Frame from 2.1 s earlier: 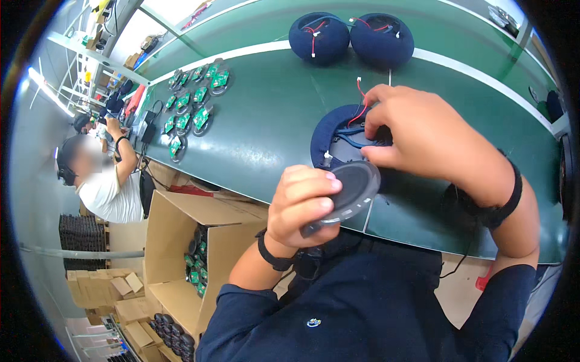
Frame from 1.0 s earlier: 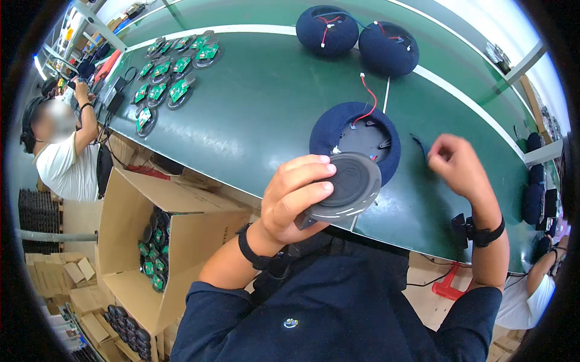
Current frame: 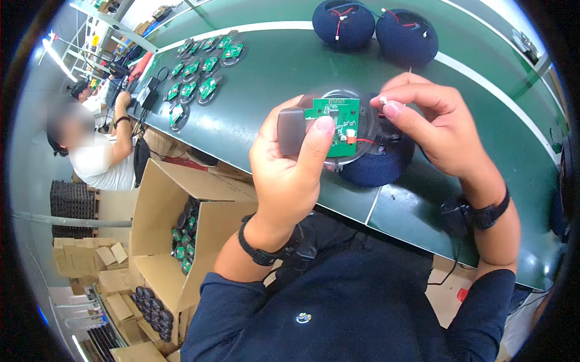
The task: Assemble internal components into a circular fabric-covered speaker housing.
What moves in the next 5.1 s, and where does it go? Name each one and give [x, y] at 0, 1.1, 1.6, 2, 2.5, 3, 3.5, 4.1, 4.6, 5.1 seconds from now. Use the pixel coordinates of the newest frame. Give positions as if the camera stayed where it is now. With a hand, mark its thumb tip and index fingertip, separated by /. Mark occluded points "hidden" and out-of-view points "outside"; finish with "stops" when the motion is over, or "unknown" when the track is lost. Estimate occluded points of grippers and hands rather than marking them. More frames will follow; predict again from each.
grey round cover with circuit board: [333, 129] [342, 115] [344, 116] [382, 150] [370, 170] [370, 170] [370, 170] [370, 170] [370, 170] [363, 189]
short blue cord: [431, 161] [431, 161] [431, 161] [431, 161] [431, 161] [431, 129] [420, 127] [381, 120] [327, 109] hidden
left hand: [326, 123]/[316, 98] [343, 121]/[321, 85] [344, 119]/[327, 87] [369, 176]/[381, 155] [353, 212]/[344, 173] [321, 192]/[309, 170] [394, 136]/[411, 105] [375, 99]/[377, 81] [333, 103]/[326, 98] [345, 134]/[334, 126]
right hand: [387, 112]/[375, 106] [371, 132]/[371, 139] [370, 133]/[373, 130] [431, 92]/[428, 91] [434, 142]/[450, 122] [429, 115]/[429, 107] [419, 115]/[410, 99] [404, 84]/[388, 91] [386, 95]/[373, 68] [379, 166]/[373, 109]

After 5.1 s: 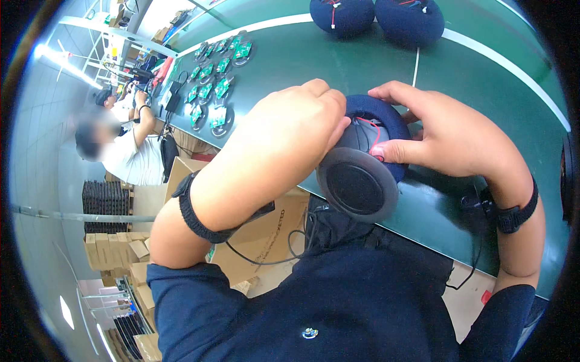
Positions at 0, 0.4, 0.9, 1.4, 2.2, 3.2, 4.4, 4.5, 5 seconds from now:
round navy fabric speaker housing: [366, 132] [366, 132] [362, 137] [359, 138] [359, 135] [356, 136] [355, 137] [357, 139] [360, 138]
short blue cord: hidden hidden hidden [325, 126] hidden hidden [333, 129] [334, 130] [340, 134]
left hand: [343, 126]/[331, 117] [345, 121]/[336, 103] [344, 110]/[339, 89] [339, 124]/[342, 98] [344, 140]/[335, 115] [344, 139]/[343, 112] [327, 136]/[329, 123] [327, 138]/[329, 125] [346, 141]/[343, 114]
right hand: [381, 158]/[376, 96] [391, 158]/[380, 100] [384, 158]/[388, 100] [377, 159]/[386, 101] [382, 152]/[379, 96] stops

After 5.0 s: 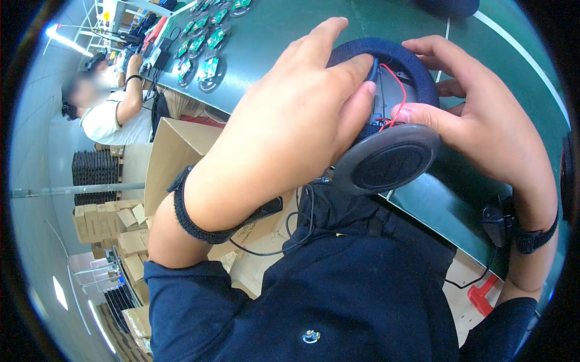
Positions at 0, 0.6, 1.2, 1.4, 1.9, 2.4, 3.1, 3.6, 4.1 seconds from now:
round navy fabric speaker housing: [386, 92] [384, 94] [382, 94] [381, 96] [386, 97] [397, 101] [384, 98] [376, 98] [376, 97]
grey round cover with circuit board: [386, 159] [386, 163] [383, 160] [382, 161] [384, 164] [385, 168] [378, 170] [371, 169] [371, 167]
short blue cord: [373, 71] [377, 99] [371, 86] [366, 76] hidden hidden [363, 79] stops
left hand: [367, 93]/[365, 61] [358, 91]/[359, 65] [354, 74]/[365, 61] [344, 66]/[359, 58] [358, 83]/[358, 69] [358, 78]/[358, 68] [354, 108]/[356, 76] [347, 99]/[356, 60] [347, 100]/[340, 90]
right hand: [412, 115]/[406, 51] [410, 119]/[405, 53] [409, 119]/[404, 53] [407, 119]/[404, 52] [408, 124]/[407, 55] [406, 125]/[408, 55] [392, 125]/[407, 57] stops

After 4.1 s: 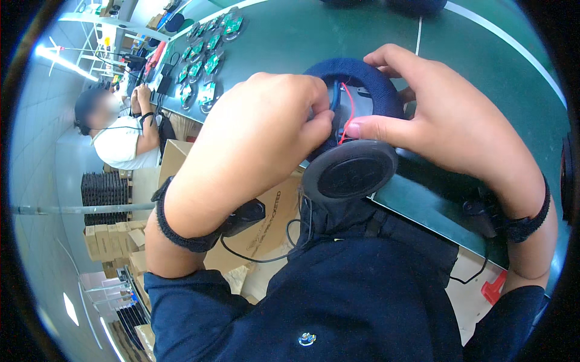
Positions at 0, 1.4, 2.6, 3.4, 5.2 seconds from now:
round navy fabric speaker housing: [348, 109] [348, 108] [348, 109] [352, 104] [360, 115]
grey round cover with circuit board: [350, 171] [346, 173] [350, 174] [362, 171] [371, 179]
left hand: [322, 114]/[316, 106] [321, 103]/[318, 96] [324, 116]/[329, 101] [326, 119]/[340, 81] [332, 120]/[341, 98]

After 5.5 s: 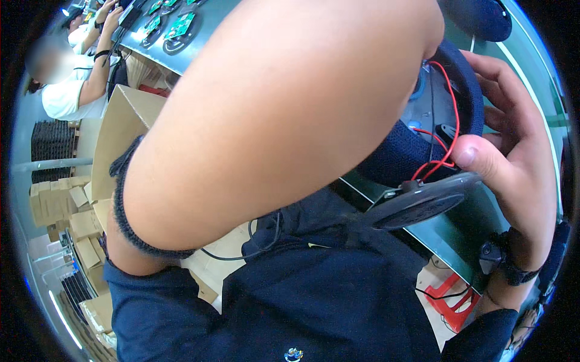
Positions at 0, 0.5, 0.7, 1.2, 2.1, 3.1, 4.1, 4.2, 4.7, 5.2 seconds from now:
round navy fabric speaker housing: [424, 118] [425, 113] [410, 109] [427, 118] [439, 108] [401, 92] [417, 104] [421, 108] [417, 120] [422, 106]
grey round cover with circuit board: [421, 202] [423, 195] [420, 192] [405, 211] [395, 189] [406, 193] [397, 198] [397, 200] [380, 212] [397, 202]
short blue cord: [419, 89] [415, 90] [413, 90] hidden hidden [420, 100] [409, 114] [411, 116] [413, 135] [416, 123]
left hand: [392, 112]/[409, 88] [389, 109]/[401, 81] [386, 109]/[397, 80] [383, 107]/[387, 76] [404, 76]/[396, 47] [432, 42]/[402, 12] [397, 59]/[406, 33] [394, 61]/[406, 34] [386, 93]/[408, 75] [389, 84]/[400, 68]
right hand: [450, 145]/[466, 57] [451, 143]/[463, 61] [445, 143]/[459, 62] [439, 162]/[453, 68] [435, 148]/[452, 63] [436, 142]/[456, 57] [434, 158]/[452, 63] [435, 162]/[453, 65] [418, 172]/[443, 72] [428, 156]/[458, 55]

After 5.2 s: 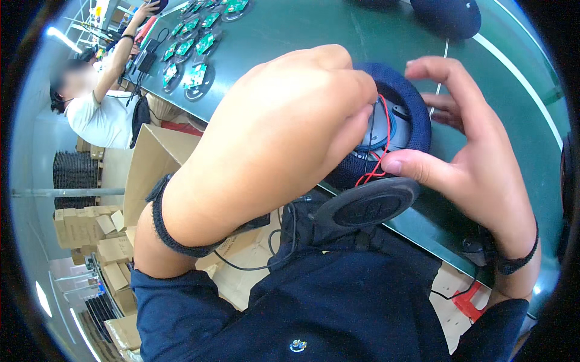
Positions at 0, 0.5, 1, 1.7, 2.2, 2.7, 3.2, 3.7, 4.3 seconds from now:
round navy fabric speaker housing: [381, 127] [378, 121] [378, 123] [398, 133] [402, 128] [378, 116] [367, 112] [386, 118] [385, 120]
grey round cover with circuit board: [368, 205] [368, 199] [366, 198] [376, 186] [372, 184] [367, 184] [371, 175] [358, 183] [361, 183]
short blue cord: [379, 141] [370, 122] hidden hidden hidden [372, 109] [383, 84] hidden hidden
left hand: [352, 115]/[360, 100] [351, 123]/[354, 104] [354, 104]/[352, 92] [373, 110]/[370, 93] [375, 108]/[369, 82] [366, 83]/[352, 52] [370, 76]/[356, 58] [363, 111]/[341, 99] [360, 99]/[346, 93]
right hand: [391, 165]/[408, 74] [398, 156]/[386, 114] [398, 162]/[384, 114] [407, 155]/[405, 114] [388, 139]/[379, 89] [405, 157]/[397, 112] [407, 152]/[401, 104] [398, 158]/[395, 108] [400, 157]/[396, 111]

